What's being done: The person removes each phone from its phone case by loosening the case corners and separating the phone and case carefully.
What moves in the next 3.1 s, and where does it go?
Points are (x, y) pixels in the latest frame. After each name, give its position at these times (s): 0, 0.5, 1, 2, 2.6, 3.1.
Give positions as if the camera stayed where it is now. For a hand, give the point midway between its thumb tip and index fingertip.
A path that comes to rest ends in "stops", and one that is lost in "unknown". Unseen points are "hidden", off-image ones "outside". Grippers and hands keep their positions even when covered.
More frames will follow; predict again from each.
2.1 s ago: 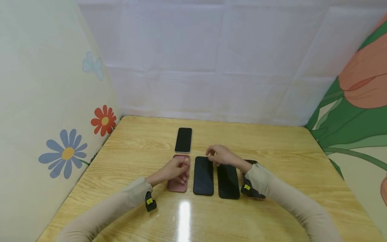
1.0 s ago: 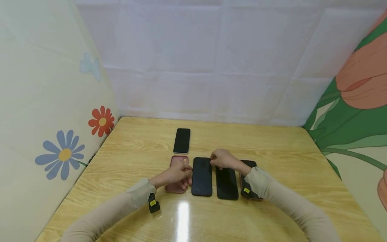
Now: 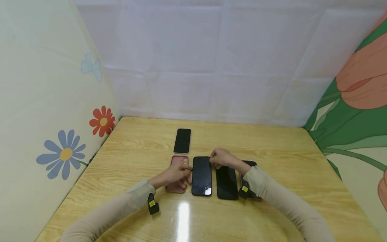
black smartphone with silver edge: (202, 176) (202, 176) (202, 175) (199, 169) stops
left hand: (193, 172) (193, 171) (193, 170) (195, 166) stops
right hand: (212, 162) (212, 161) (210, 158) (210, 153) (207, 153) (205, 154)

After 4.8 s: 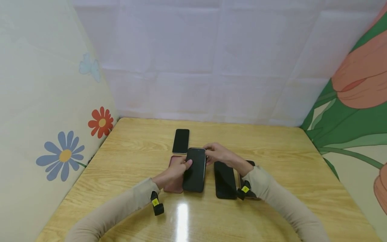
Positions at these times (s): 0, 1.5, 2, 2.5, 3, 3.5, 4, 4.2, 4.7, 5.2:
black smartphone with silver edge: (194, 169) (195, 160) (195, 161) (192, 160) (192, 160) (194, 161) (194, 162) (196, 162) stops
black phone case: (195, 170) (195, 161) (195, 162) (192, 161) (192, 161) (194, 162) (194, 162) (196, 163) stops
left hand: (193, 161) (190, 155) (190, 156) (183, 154) (184, 154) (189, 156) (190, 157) (191, 158) stops
right hand: (204, 152) (204, 172) (204, 171) (201, 173) (202, 170) (208, 159) (206, 159) (206, 160) (207, 160) (206, 163)

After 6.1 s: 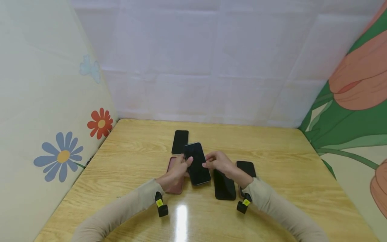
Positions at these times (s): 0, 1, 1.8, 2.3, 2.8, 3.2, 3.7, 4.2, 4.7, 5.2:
black smartphone with silver edge: (197, 164) (198, 163) (199, 165) (203, 163) (207, 149) (207, 145) (204, 141) (203, 141) (201, 143) (200, 143)
black phone case: (197, 165) (198, 165) (198, 167) (192, 173) (197, 175) (197, 178) stops
left hand: (193, 158) (194, 159) (195, 160) (193, 162) (194, 168) stops
right hand: (205, 163) (207, 161) (208, 162) (211, 159) (213, 147) (215, 142) (212, 140) (209, 142) (207, 144) (209, 141)

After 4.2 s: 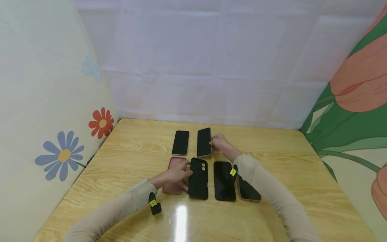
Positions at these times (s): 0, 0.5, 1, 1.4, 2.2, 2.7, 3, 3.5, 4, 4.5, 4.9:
left hand: (193, 170) (193, 170) (194, 169) (193, 170) (196, 170) (198, 172) (201, 174) (206, 175) (214, 177) (217, 186) (217, 187)
right hand: (211, 143) (208, 145) (210, 142) (210, 141) (209, 144) (213, 150) (215, 152) (220, 156) (227, 160) (231, 165) (230, 167)

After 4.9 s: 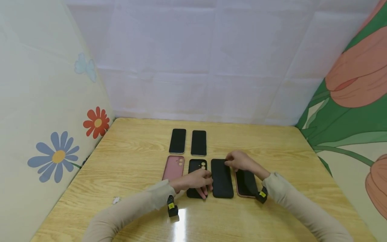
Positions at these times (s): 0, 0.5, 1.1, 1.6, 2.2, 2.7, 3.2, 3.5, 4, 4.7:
black smartphone in dark case: (222, 178) (222, 178) (222, 177) (222, 177) (222, 176) (219, 173) (216, 173) stops
left hand: (215, 184) (216, 184) (214, 183) (214, 177) (213, 177) (214, 174) (214, 167) (214, 168) stops
right hand: (227, 164) (228, 161) (228, 159) (226, 158) (227, 155) (226, 152) (223, 152) (221, 153) stops

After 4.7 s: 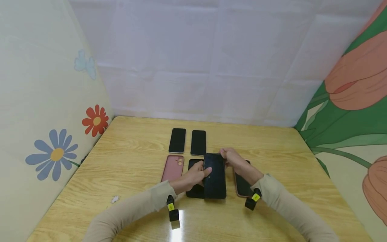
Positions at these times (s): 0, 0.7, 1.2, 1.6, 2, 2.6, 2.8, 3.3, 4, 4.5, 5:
black smartphone in dark case: (215, 175) (214, 175) (214, 175) (212, 172) (211, 170) (208, 160) (208, 160) (206, 156) (204, 156) (203, 155) (203, 153)
left hand: (213, 170) (212, 168) (211, 168) (210, 167) (208, 164) (204, 156) (204, 156) (203, 152) (201, 150) (200, 149) (199, 147)
right hand: (221, 155) (222, 153) (222, 153) (218, 152) (218, 150) (216, 158) (216, 160) (218, 164) (219, 163) stops

